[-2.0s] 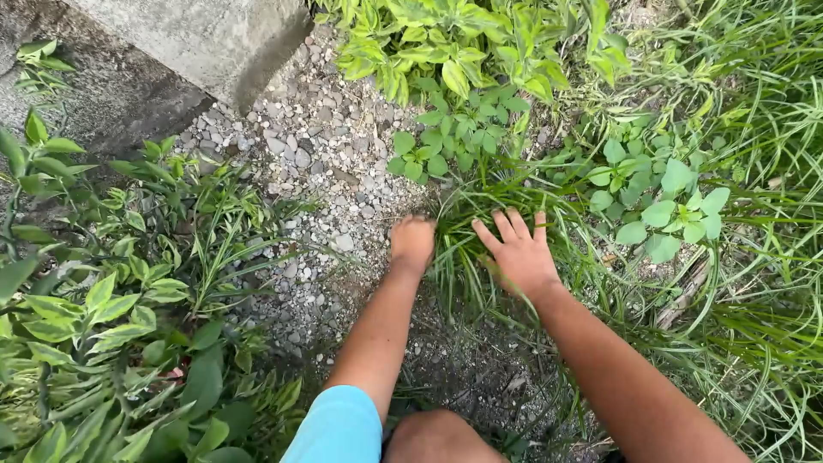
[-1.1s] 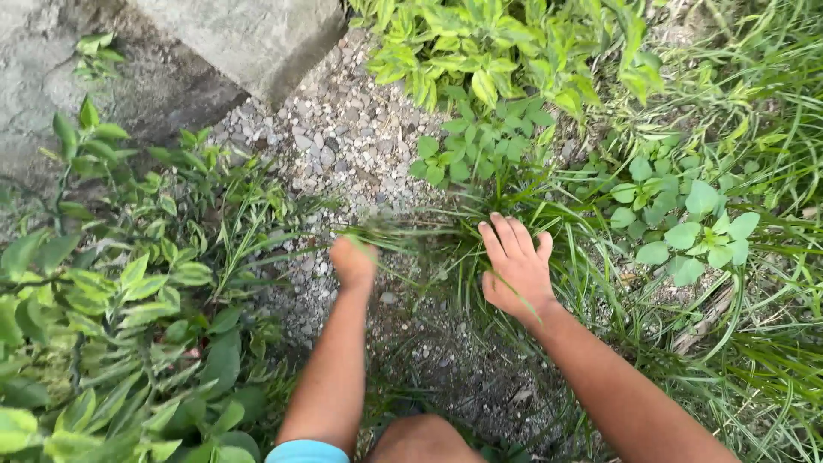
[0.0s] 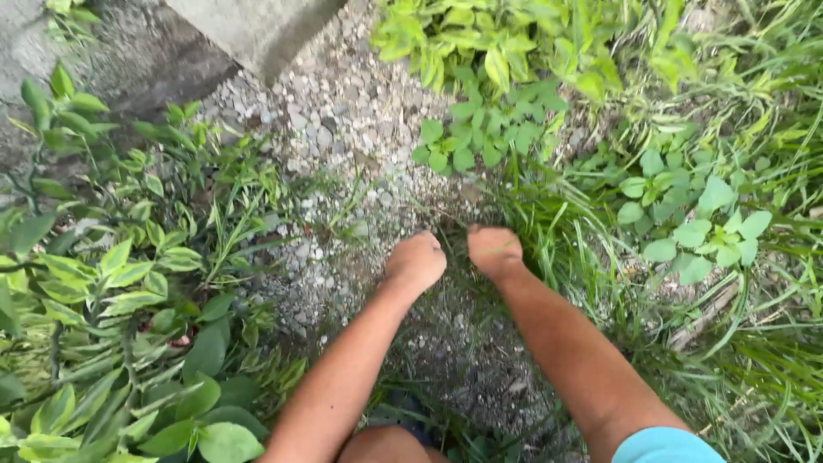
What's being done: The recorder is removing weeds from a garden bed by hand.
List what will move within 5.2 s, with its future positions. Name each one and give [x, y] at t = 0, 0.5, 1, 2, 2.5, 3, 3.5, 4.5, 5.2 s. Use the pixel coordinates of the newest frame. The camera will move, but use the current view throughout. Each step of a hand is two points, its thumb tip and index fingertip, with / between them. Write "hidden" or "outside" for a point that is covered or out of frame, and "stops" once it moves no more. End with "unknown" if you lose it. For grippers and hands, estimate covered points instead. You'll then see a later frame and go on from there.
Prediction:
grass clump with soil on its roots: [478, 251] [485, 263] [463, 253] [399, 232] stops
clump of long grass with roots: [530, 212] [530, 212] [530, 212] [530, 212] [530, 212] [550, 201] [539, 204] [532, 214] [535, 202]
left hand: [433, 250]/[436, 251] [435, 243]/[437, 237] [415, 218]/[413, 208] [416, 228]/[416, 210] [465, 245]/[484, 221] [489, 223]/[493, 186] [479, 215]/[481, 164] [490, 223]/[478, 179] [479, 218]/[471, 173]
right hand: [478, 236]/[480, 235] [498, 254]/[499, 250] [472, 225]/[480, 232] [391, 269]/[394, 248] [507, 236]/[506, 194] [497, 209]/[502, 194] [497, 209]/[498, 198] [503, 225]/[501, 222] [519, 192]/[527, 195]

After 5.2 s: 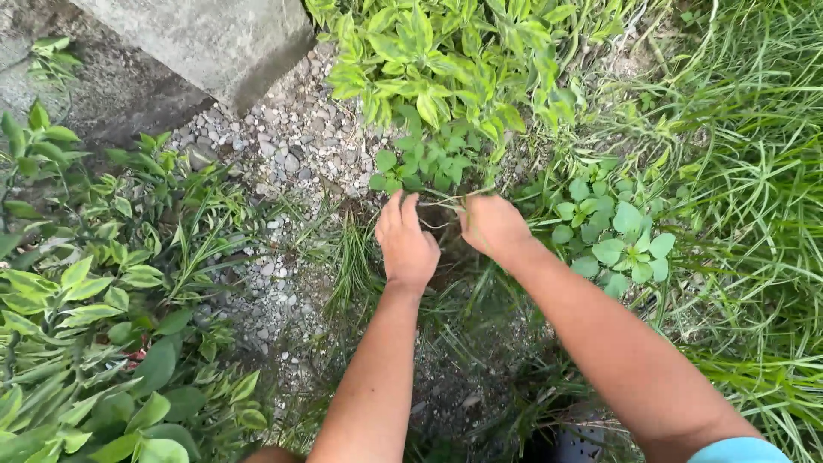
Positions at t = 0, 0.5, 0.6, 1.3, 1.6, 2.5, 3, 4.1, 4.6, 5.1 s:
clump of long grass with roots: [473, 219] [419, 245] [411, 246] [379, 250] [379, 250] [379, 250] [379, 250] [379, 250] hidden hidden
bunch of long green grass: hidden [512, 243] [512, 243] [515, 245] [494, 241] [489, 246] [487, 231] [498, 244] [459, 214] [377, 224]
left hand: [423, 233]/[414, 193] [345, 240]/[332, 208] [351, 247]/[336, 222] [469, 234]/[476, 211] [460, 242]/[464, 216] [459, 237]/[459, 212] [462, 240]/[464, 214] [469, 234]/[472, 209] [416, 212]/[416, 188] [345, 238]/[338, 217]
right hand: [460, 210]/[468, 212] [399, 213]/[411, 221] [398, 205]/[406, 213] [494, 247]/[499, 229] [489, 236]/[501, 237] [492, 256]/[492, 253] [471, 227]/[476, 234] [504, 246]/[505, 247] [465, 205]/[476, 213] [372, 221]/[385, 221]

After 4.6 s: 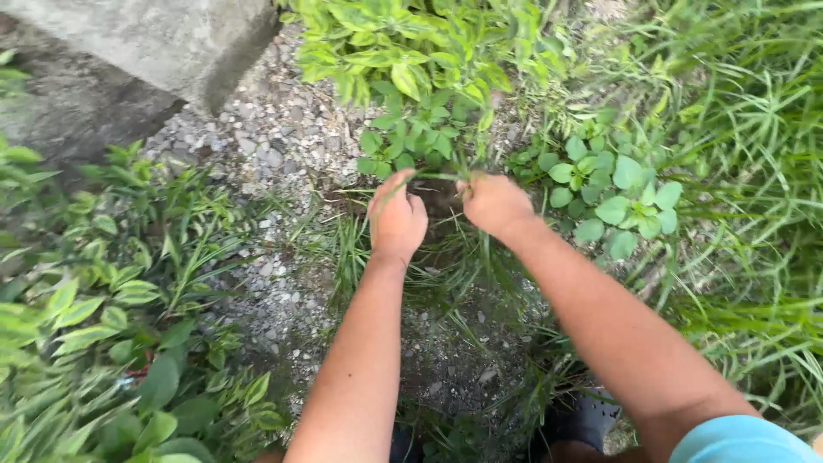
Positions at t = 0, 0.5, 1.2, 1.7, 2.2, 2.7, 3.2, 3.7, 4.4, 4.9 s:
bunch of long green grass: [457, 193] [372, 213] [370, 242] stops
small grass sprig: hidden hidden [477, 246] [472, 248] [493, 254] [456, 243] [376, 225] hidden hidden hidden
handful of short grass: hidden hidden hidden hidden hidden hidden hidden [381, 314] [344, 294] [317, 278]
left hand: [411, 196]/[409, 171] [339, 230]/[330, 210] [470, 239]/[466, 224] [473, 272]/[471, 267] [454, 265]/[445, 245] [440, 267]/[433, 254] [336, 257]/[330, 255] [407, 279]/[390, 284] [423, 276]/[390, 241] [370, 288]/[366, 286]
right hand: [461, 184]/[474, 191] [367, 210]/[381, 208] [479, 228]/[496, 243] [482, 241]/[488, 247] [499, 259]/[504, 260] [465, 233]/[464, 238] [387, 226]/[388, 207] [431, 291]/[439, 295] [473, 267]/[461, 270] [457, 266]/[459, 272]

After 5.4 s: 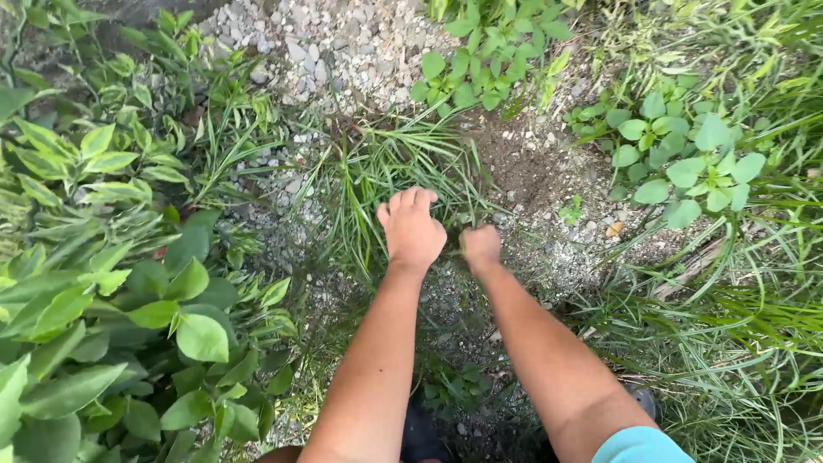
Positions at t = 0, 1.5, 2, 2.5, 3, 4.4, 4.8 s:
left hand: [429, 221]/[432, 196] [464, 221]/[470, 208] [485, 226]/[492, 211] [482, 219]/[489, 203] [401, 176]/[390, 166] [509, 210]/[503, 190] [512, 195]/[509, 189]
right hand: [468, 230]/[473, 235] [504, 237]/[507, 239] [513, 227]/[512, 231] [544, 210]/[539, 213] [414, 164]/[403, 170] [542, 191]/[541, 190] [493, 207]/[493, 203]

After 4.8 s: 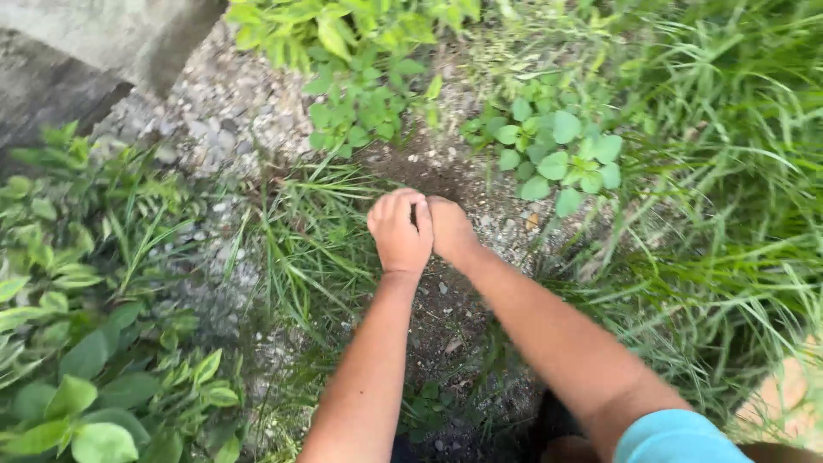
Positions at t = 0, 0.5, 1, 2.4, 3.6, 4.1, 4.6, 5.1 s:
thin dry stick: hidden hidden hidden hidden [642, 270] [396, 139] [440, 178] [440, 178]
tuft of thin grass: hidden hidden hidden hidden hidden hidden [526, 335] [540, 321]
left hand: [422, 203]/[418, 198] [465, 226]/[470, 223] [501, 248]/[503, 232] [563, 311]/[567, 301] [561, 242]/[549, 262] [316, 167]/[320, 159] [487, 274]/[498, 256] [555, 290]/[579, 273]
right hand: [418, 215]/[419, 210] [510, 245]/[499, 224] [540, 266]/[532, 250] [585, 370]/[605, 352] [555, 310]/[578, 304] [457, 269]/[463, 250] [545, 292]/[554, 274] [558, 298]/[553, 297]

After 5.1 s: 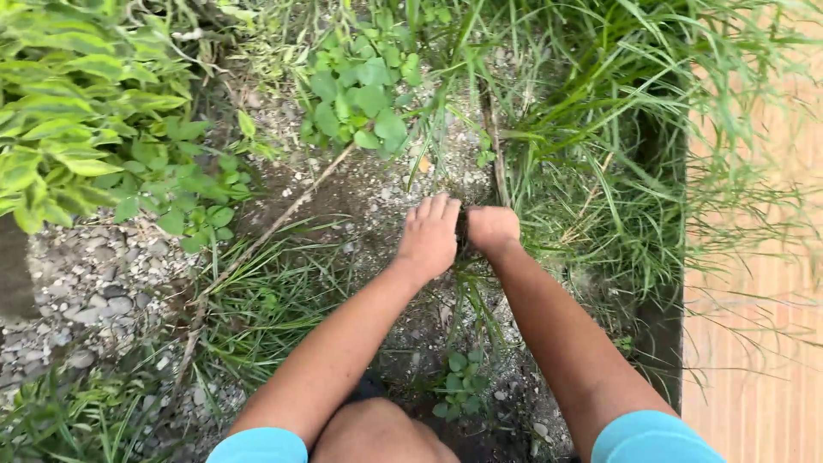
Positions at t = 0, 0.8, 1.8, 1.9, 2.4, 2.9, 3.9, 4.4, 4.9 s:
tuft of thin grass: [476, 251] [350, 210] [255, 251] [255, 251] [255, 251] [255, 251] hidden hidden hidden
grass tuft with a dirt clod: hidden hidden [478, 246] [476, 254] [447, 258] [432, 261] [246, 314] stops
left hand: [444, 229]/[453, 199] [324, 231]/[314, 229] [411, 264]/[403, 236] [423, 262]/[418, 235] [419, 264]/[414, 236] [405, 255]/[410, 219] [434, 233]/[442, 197] [450, 207]/[460, 184] [475, 238]/[473, 213]
right hand: [478, 218]/[477, 220] [423, 229]/[423, 212] [452, 277]/[470, 261] [464, 274]/[470, 273] [449, 273]/[457, 274] [417, 225]/[422, 226] [495, 235]/[490, 208] [486, 248]/[486, 251] [531, 247]/[533, 248]

